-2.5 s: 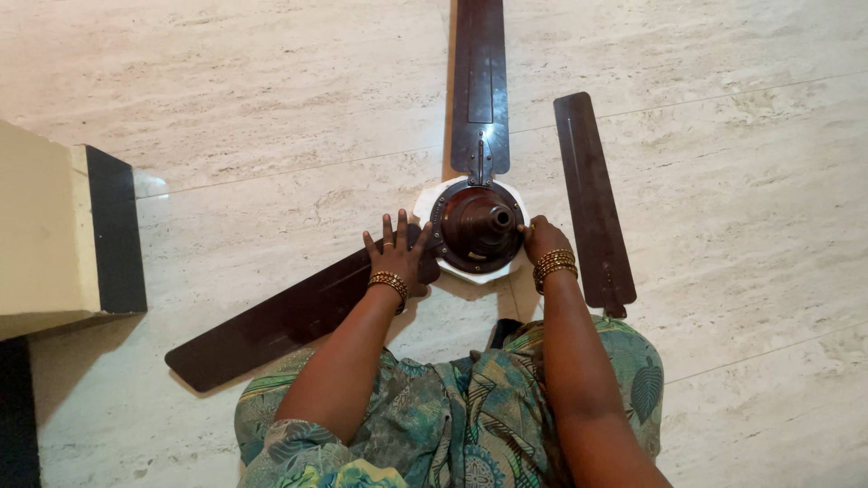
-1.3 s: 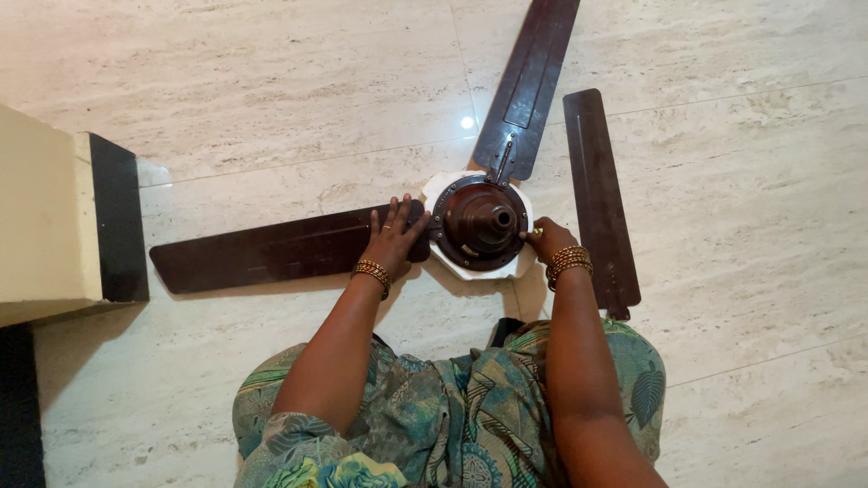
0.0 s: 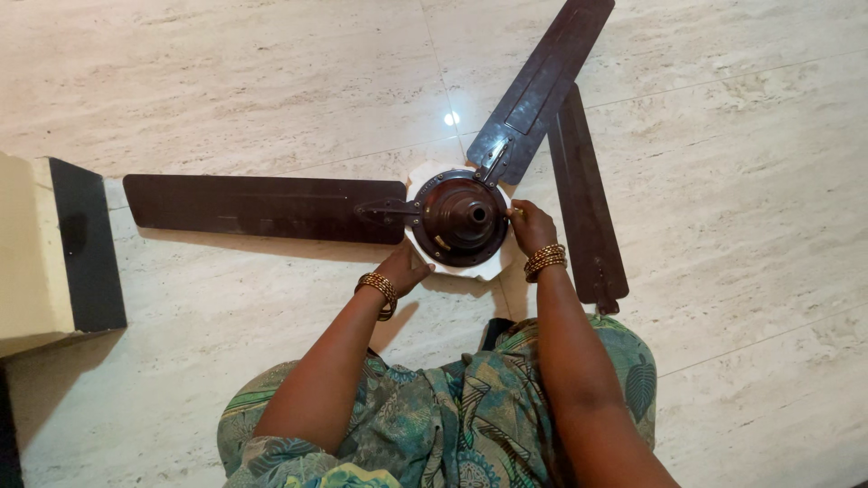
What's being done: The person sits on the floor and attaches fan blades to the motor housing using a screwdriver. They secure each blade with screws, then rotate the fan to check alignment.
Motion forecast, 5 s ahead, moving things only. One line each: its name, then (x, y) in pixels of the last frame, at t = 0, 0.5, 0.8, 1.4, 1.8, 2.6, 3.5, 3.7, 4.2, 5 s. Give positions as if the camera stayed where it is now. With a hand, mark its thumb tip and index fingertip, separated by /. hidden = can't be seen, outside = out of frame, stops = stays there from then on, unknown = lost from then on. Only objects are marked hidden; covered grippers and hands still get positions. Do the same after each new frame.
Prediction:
brown ceiling fan motor with two blades attached: (460, 218) (447, 219) (436, 222) (420, 223) (423, 224) (431, 230) (437, 223) (429, 220) stops
white foam packing base: (458, 229) (447, 230) (436, 232) (420, 233) (423, 233) (429, 238) (433, 232) (427, 228) stops
small yellow-handled screwdriver: (514, 211) (508, 220) (498, 228) (481, 241) hidden hidden hidden (472, 251) (488, 223) hidden
left hand: (435, 267)/(416, 236) (408, 251)/(392, 235) (391, 236)/(376, 211) (388, 232)/(361, 211) (384, 218)/(357, 213) (389, 226)/(374, 221) (374, 213)/(381, 205) (359, 207)/(366, 197) (360, 205)/(366, 210) (378, 212)/(364, 207)
right hand: (508, 210)/(515, 204) (500, 219)/(501, 217) (490, 230)/(491, 233) (474, 243)/(476, 250) (468, 247)/(470, 247) (470, 252)/(473, 249) (471, 256)/(471, 248) (460, 264)/(463, 260) (483, 227)/(485, 219) (469, 225)/(479, 192)

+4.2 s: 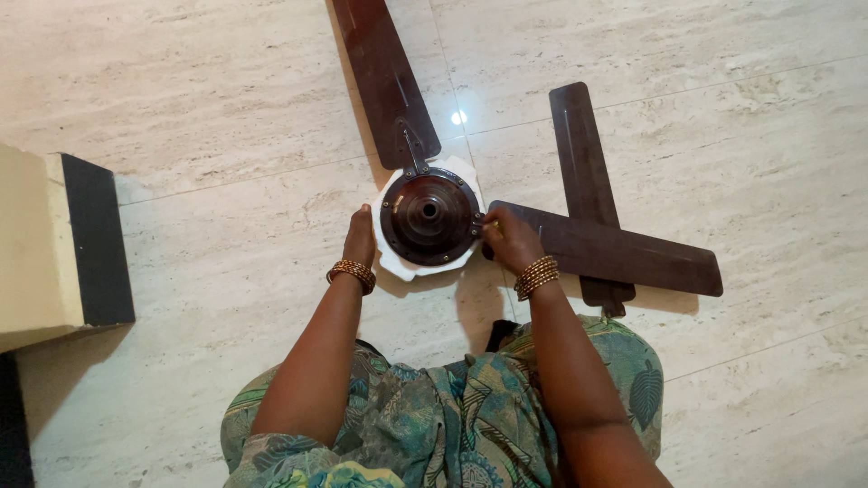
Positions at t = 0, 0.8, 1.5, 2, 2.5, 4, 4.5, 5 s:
brown ceiling fan motor with two blades attached: (430, 217) (430, 220) (436, 229) (435, 223) (433, 224) (457, 246) stops
white foam packing base: (427, 225) (428, 228) (434, 235) (433, 232) (431, 232) (453, 252) stops
small yellow-handled screwdriver: (491, 225) hidden hidden hidden hidden hidden (534, 239) (536, 225)
left hand: (365, 206)/(370, 210) (383, 213)/(368, 208) (381, 216)/(382, 221) (367, 206)/(372, 200) (379, 211)/(385, 217) (394, 205)/(381, 204) (381, 206)/(375, 209) (384, 210)/(384, 227)
right hand: (486, 229)/(488, 221) (472, 227)/(482, 194) (476, 229)/(483, 206) (476, 237)/(486, 214) (475, 241)/(482, 221) (547, 240)/(560, 234) (526, 249)/(535, 237) (531, 232)/(540, 223)

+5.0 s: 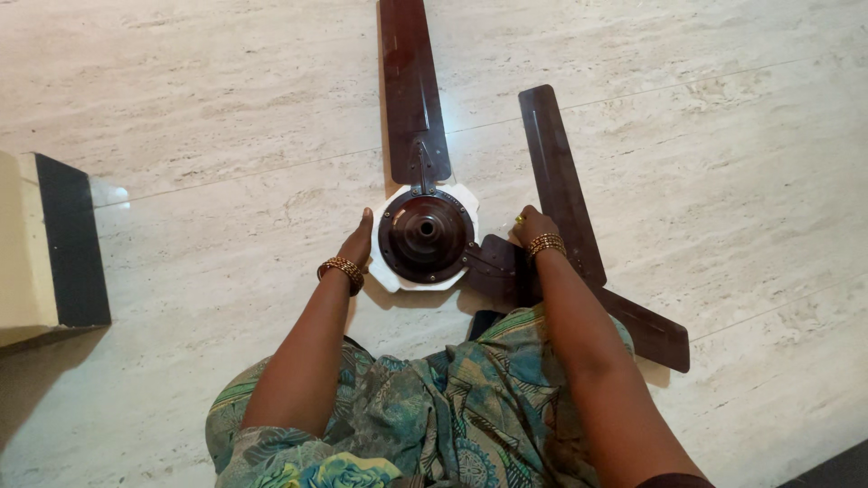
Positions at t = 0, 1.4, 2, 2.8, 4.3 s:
loose brown fan blade: (562, 191) (562, 191) (562, 191) (562, 191) (561, 168)
handful of metal screws: hidden (309, 305) (319, 299) (318, 300) (338, 295)
left hand: (369, 207)/(370, 225) (290, 287)/(307, 280) (303, 281)/(320, 274) (309, 278)/(323, 273) (332, 271)/(341, 268)
right hand: (514, 227)/(523, 218) (619, 325)/(628, 324) (546, 272)/(552, 267) (544, 260)/(545, 251) (549, 229)/(580, 209)

